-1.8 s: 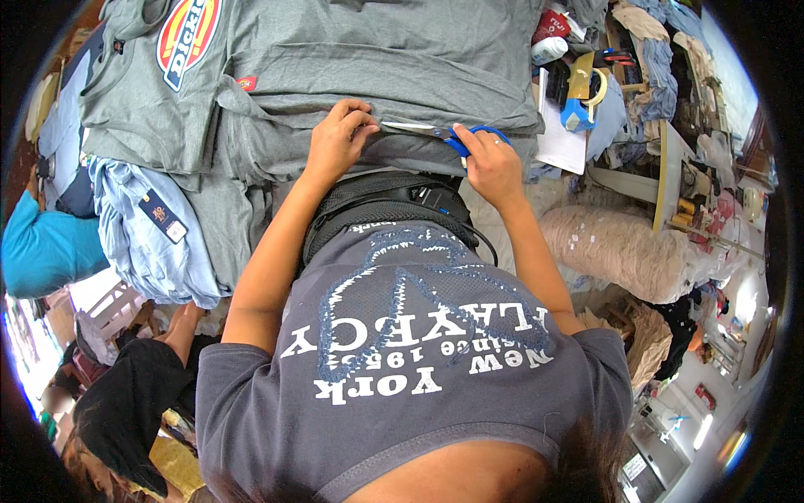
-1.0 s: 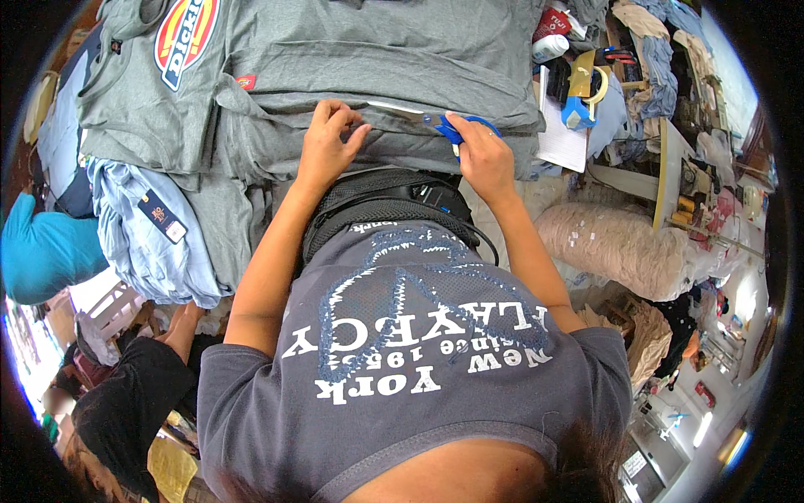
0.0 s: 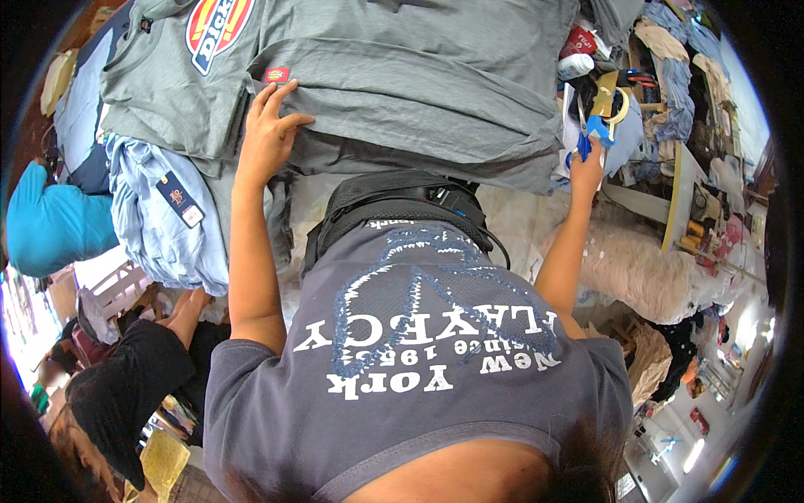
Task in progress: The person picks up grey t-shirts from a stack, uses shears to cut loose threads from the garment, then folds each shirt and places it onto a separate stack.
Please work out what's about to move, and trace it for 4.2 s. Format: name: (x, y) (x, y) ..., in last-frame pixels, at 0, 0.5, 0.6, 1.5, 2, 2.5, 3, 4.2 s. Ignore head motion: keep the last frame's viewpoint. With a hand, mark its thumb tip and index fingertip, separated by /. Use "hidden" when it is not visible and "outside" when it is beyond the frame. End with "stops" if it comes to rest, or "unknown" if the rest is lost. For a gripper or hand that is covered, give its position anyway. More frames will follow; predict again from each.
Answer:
blue-handled shears: (583, 138) (574, 149) (572, 151) hidden hidden (581, 151) stops
grey Dickies t-shirt: (408, 63) (408, 62) (408, 60) (402, 32) (401, 27) (407, 56) (411, 59) (491, 39)
left hand: (290, 129)/(310, 116) (278, 138)/(297, 129) (276, 140)/(293, 129) (253, 55)/(247, 71) (248, 53)/(253, 67) (251, 135)/(250, 127) (351, 138)/(350, 132) (433, 116)/(409, 75)
right hand: (580, 154)/(594, 139) (579, 160)/(587, 143) (580, 155)/(587, 137) (552, 109)/(555, 112) (555, 113)/(562, 113) (547, 195)/(551, 177) (457, 208)/(458, 193) (437, 52)/(429, 17)

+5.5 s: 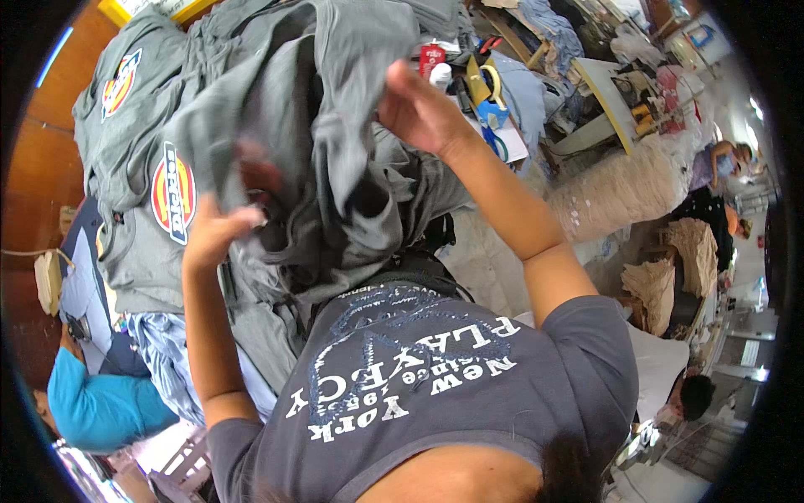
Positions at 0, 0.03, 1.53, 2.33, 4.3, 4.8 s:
grey Dickies t-shirt: (308, 138) (302, 142) (332, 154) (339, 187) hidden hidden
left hand: (241, 181)/(251, 177) (246, 202)/(254, 190) (230, 254)/(226, 242) (255, 304)/(248, 298) unknown
right hand: (392, 77)/(363, 74) (379, 98)/(350, 87) (492, 180)/(495, 175) (483, 220)/(486, 213) unknown

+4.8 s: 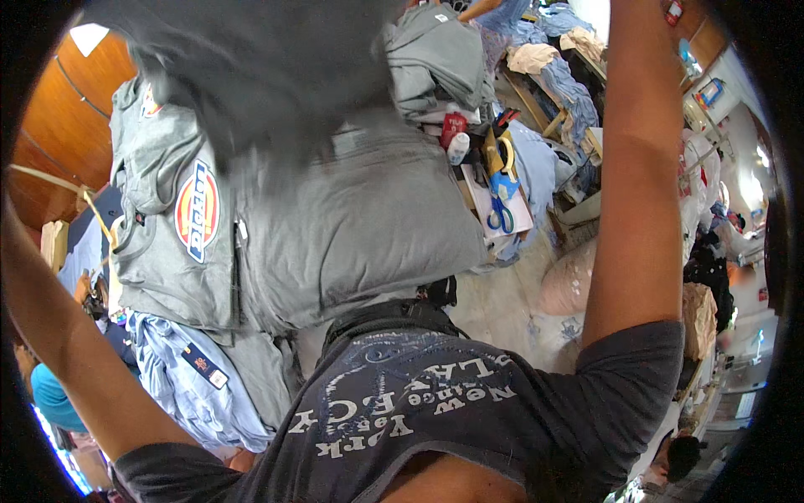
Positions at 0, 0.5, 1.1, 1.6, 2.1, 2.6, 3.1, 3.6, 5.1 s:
grey Dickies t-shirt: hidden (316, 168) (340, 220) (343, 229) (338, 232) (333, 217) (330, 204) (325, 206) (363, 254)

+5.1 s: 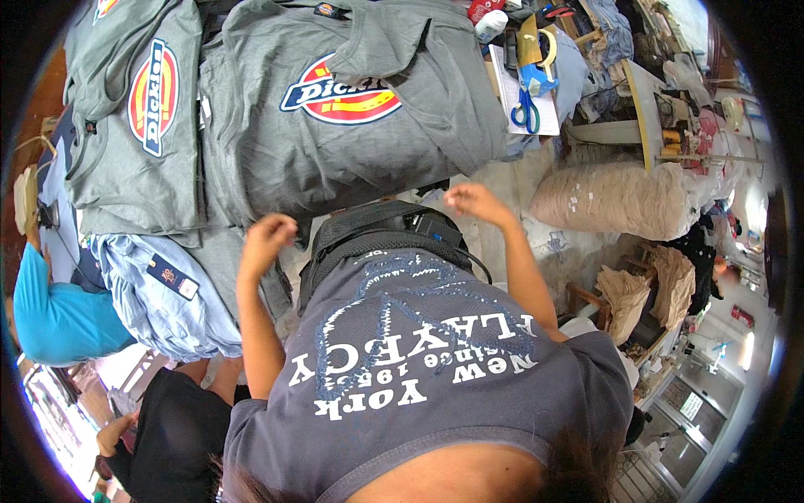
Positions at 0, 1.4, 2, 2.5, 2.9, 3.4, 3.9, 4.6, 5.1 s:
grey Dickies t-shirt: (358, 126) (354, 120) (349, 123) (358, 126) (359, 132) (387, 171) (378, 208) (363, 148) (360, 125)
left hand: (293, 227)/(293, 225) (425, 89)/(427, 77) (225, 169)/(206, 169) (270, 70)/(230, 58) (260, 65)/(285, 63) (225, 190)/(237, 158) (278, 212)/(302, 202) (168, 109)/(204, 91) (212, 48)/(235, 54)
right hand: (452, 202)/(448, 200) (472, 93)/(474, 90) (490, 120)/(501, 107) (398, 137)/(420, 138) (458, 107)/(426, 96) (613, 183)/(571, 139) (491, 199)/(471, 188) (585, 64)/(566, 53) outside/(437, 7)

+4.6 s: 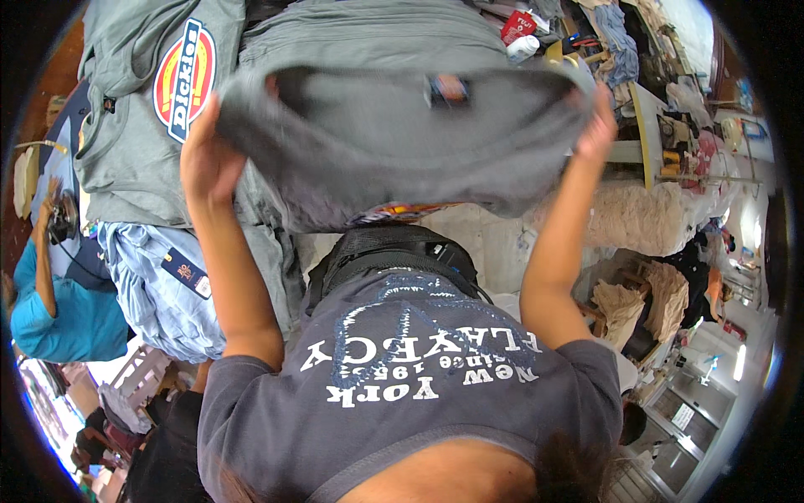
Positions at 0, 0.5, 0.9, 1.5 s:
grey Dickies t-shirt: (402, 157) (390, 133) (388, 136) (384, 139)
left hand: (210, 96)/(251, 82) (248, 40)/(270, 49) (250, 113)/(251, 117) (289, 228)/(273, 224)
right hand: (604, 92)/(588, 80) (494, 14)/(470, 24) (502, 81)/(490, 79) (495, 167)/(495, 153)

